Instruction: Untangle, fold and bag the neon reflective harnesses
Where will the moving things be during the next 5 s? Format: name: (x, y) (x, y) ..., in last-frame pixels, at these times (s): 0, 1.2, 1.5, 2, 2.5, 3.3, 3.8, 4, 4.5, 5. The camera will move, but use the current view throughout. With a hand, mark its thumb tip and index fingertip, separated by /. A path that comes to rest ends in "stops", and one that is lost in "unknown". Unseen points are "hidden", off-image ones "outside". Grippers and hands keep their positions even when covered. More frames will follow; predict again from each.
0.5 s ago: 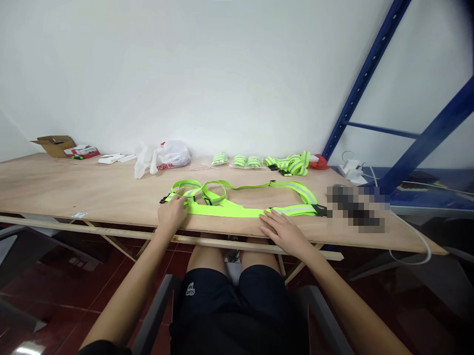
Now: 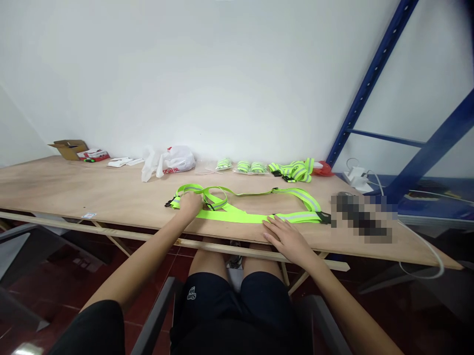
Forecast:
left hand: (203, 202)/(198, 204) (172, 210)/(168, 214) (194, 200)/(194, 201) (199, 203)/(197, 200) (195, 194)/(195, 199) (193, 197)/(191, 199) (194, 197)/(197, 197) (193, 200)/(202, 200) (198, 198)/(205, 197) (186, 187)/(192, 185)

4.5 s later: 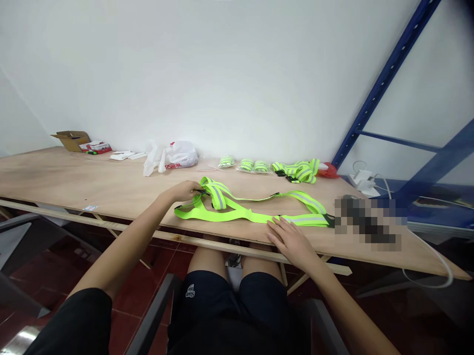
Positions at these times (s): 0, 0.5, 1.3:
left hand: (200, 196)/(208, 195) (189, 184)/(195, 182) (130, 193)/(125, 191)

